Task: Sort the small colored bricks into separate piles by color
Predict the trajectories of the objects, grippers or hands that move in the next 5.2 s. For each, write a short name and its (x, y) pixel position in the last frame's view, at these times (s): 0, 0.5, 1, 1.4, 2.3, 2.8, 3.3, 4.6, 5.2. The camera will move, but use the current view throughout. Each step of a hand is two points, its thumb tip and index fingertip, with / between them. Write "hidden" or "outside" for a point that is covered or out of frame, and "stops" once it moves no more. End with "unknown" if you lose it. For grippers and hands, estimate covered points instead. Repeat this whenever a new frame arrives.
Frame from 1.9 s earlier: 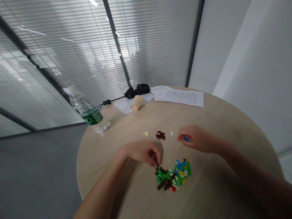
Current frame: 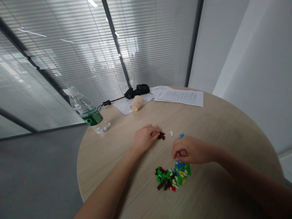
small blue brick: (177, 162) (177, 161) (185, 137) (185, 138) hidden hidden hidden hidden hidden
small brown brick: hidden hidden (161, 169) (161, 169) (162, 167) (160, 133) (159, 133) hidden hidden
left hand: (159, 134)/(159, 134) (158, 133)/(158, 133) (165, 156)/(166, 157) (162, 164)/(165, 165) (159, 168)/(164, 172) (158, 133)/(158, 134) (157, 133)/(158, 133) (160, 173)/(163, 173) (160, 170)/(162, 170)
right hand: (179, 159)/(176, 162) (177, 159)/(177, 160) (188, 137)/(187, 139) (188, 138)/(187, 140) (181, 160)/(179, 163) (180, 163)/(178, 166) (176, 164)/(173, 167) (177, 165)/(175, 167) (174, 134)/(175, 136)

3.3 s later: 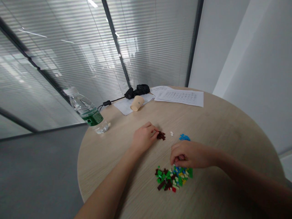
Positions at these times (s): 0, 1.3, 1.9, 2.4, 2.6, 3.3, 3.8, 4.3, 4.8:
small green brick: hidden hidden hidden hidden hidden hidden hidden (173, 170) (170, 142)
left hand: (157, 133)/(158, 133) (160, 173)/(163, 174) (161, 170)/(163, 171) (156, 171)/(161, 173) (156, 171)/(160, 174) (158, 135)/(159, 138) (157, 135)/(159, 135) (157, 135)/(158, 138) (170, 144)/(168, 147)
right hand: (176, 165)/(174, 167) (178, 165)/(175, 168) (174, 134)/(175, 136) (173, 134)/(172, 135) (172, 137)/(171, 138) (171, 149)/(171, 153) (176, 168)/(173, 173) (176, 169)/(173, 173) (171, 140)/(171, 142)

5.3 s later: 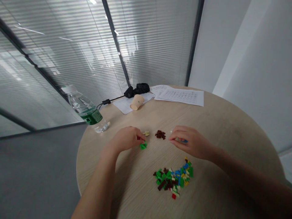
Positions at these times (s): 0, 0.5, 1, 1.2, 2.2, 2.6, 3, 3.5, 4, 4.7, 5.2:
small green brick: hidden hidden (189, 164) (185, 157) (167, 140) (144, 144) hidden hidden hidden hidden hidden
small yellow brick: hidden hidden hidden hidden (187, 160) (187, 160) (187, 160) (186, 161) (164, 148) (160, 150) (156, 152)
left hand: (143, 142)/(145, 144) (142, 144)/(145, 146) (150, 142)/(153, 143) (154, 144)/(157, 145) (164, 142)/(164, 144) (140, 142)/(142, 143) (143, 143)/(141, 144) (145, 144)/(146, 146) (150, 141)/(152, 143) (157, 151)/(159, 154) (155, 148)/(158, 149)
right hand: (172, 141)/(170, 142) (173, 155)/(172, 158) (194, 166)/(187, 166) (187, 159)/(184, 158) (173, 142)/(171, 143) (183, 157)/(181, 159) (189, 155)/(186, 158) (187, 159)/(185, 163) (166, 148)/(165, 150) (183, 157)/(181, 159) (195, 167)/(190, 165)

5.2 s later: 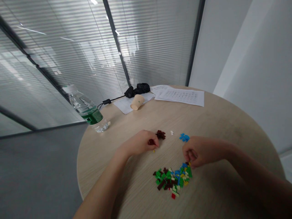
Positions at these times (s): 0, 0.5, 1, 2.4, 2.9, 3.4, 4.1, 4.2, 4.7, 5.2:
small yellow brick: (189, 164) (171, 146) (163, 142) hidden (158, 150) stops
small blue brick: hidden hidden hidden hidden hidden (182, 167) (180, 166) (177, 160) (180, 150) (183, 142)
left hand: (155, 148)/(158, 149) (164, 145)/(163, 148) (162, 143)/(163, 146) (160, 152)/(161, 153) (159, 145)/(159, 147) (159, 145)/(160, 148) (161, 146)/(163, 148) (163, 145)/(163, 148) (172, 144)/(169, 148) (172, 144)/(168, 150)
right hand: (195, 167)/(190, 165) (173, 148)/(174, 148) (171, 147)/(171, 146) (185, 132)/(186, 135) (185, 132)/(186, 136) (183, 142)/(182, 143) (182, 165)/(180, 168) (178, 159)/(178, 161) (171, 143)/(171, 144) (172, 142)/(173, 144)

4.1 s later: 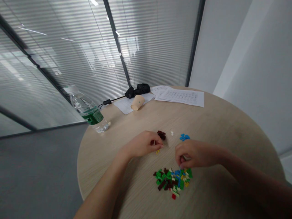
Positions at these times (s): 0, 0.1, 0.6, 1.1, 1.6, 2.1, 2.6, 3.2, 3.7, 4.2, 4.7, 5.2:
small blue brick: (180, 167) (177, 161) (180, 151) (183, 143) (185, 136) (185, 136) hidden hidden hidden hidden hidden hidden
small brown brick: (187, 164) (187, 164) (187, 164) (187, 164) (187, 164) (187, 164) (188, 164) (188, 164) (173, 148) (170, 145) (170, 146) (163, 145)
left hand: (161, 146)/(163, 149) (164, 145)/(164, 148) (172, 145)/(169, 149) (172, 145)/(169, 150) (151, 133)/(150, 135) (149, 134)/(151, 131) (150, 133)/(151, 134) (153, 133)/(155, 134) (171, 145)/(170, 150) (174, 146)/(172, 152) (170, 148)/(170, 149) (162, 146)/(165, 147)
right hand: (182, 166)/(181, 168) (178, 159)/(178, 161) (171, 143)/(171, 144) (173, 143)/(173, 144) (186, 134)/(187, 137) (188, 135)/(187, 138) (185, 162)/(182, 165) (191, 164)/(188, 168) (173, 149)/(173, 149) (172, 148)/(170, 146) (172, 148)/(169, 146) (174, 147)/(172, 145)

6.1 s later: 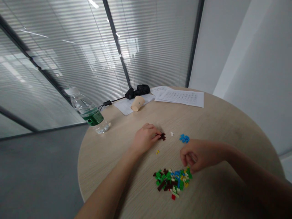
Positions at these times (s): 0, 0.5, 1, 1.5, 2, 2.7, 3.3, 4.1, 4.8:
long green brick: (189, 173) (189, 173) (188, 170) (183, 166) (170, 143) (145, 150) (146, 149) hidden hidden
small yellow brick: hidden hidden hidden (181, 165) (181, 165) (181, 166) (171, 147) (160, 152) (157, 153)
left hand: (160, 136)/(161, 136) (160, 136)/(161, 135) (160, 135)/(161, 133) (162, 135)/(163, 136) (172, 147)/(170, 148) (145, 148)/(143, 150) (156, 138)/(152, 141) (159, 154)/(158, 153) (171, 150)/(171, 152)
right hand: (194, 173)/(187, 169) (195, 174)/(187, 171) (193, 173)/(188, 172) (185, 166)/(185, 168) (173, 143)/(172, 143) (187, 167)/(181, 168) (173, 149)/(171, 147) (193, 167)/(188, 169) (171, 149)/(173, 151)

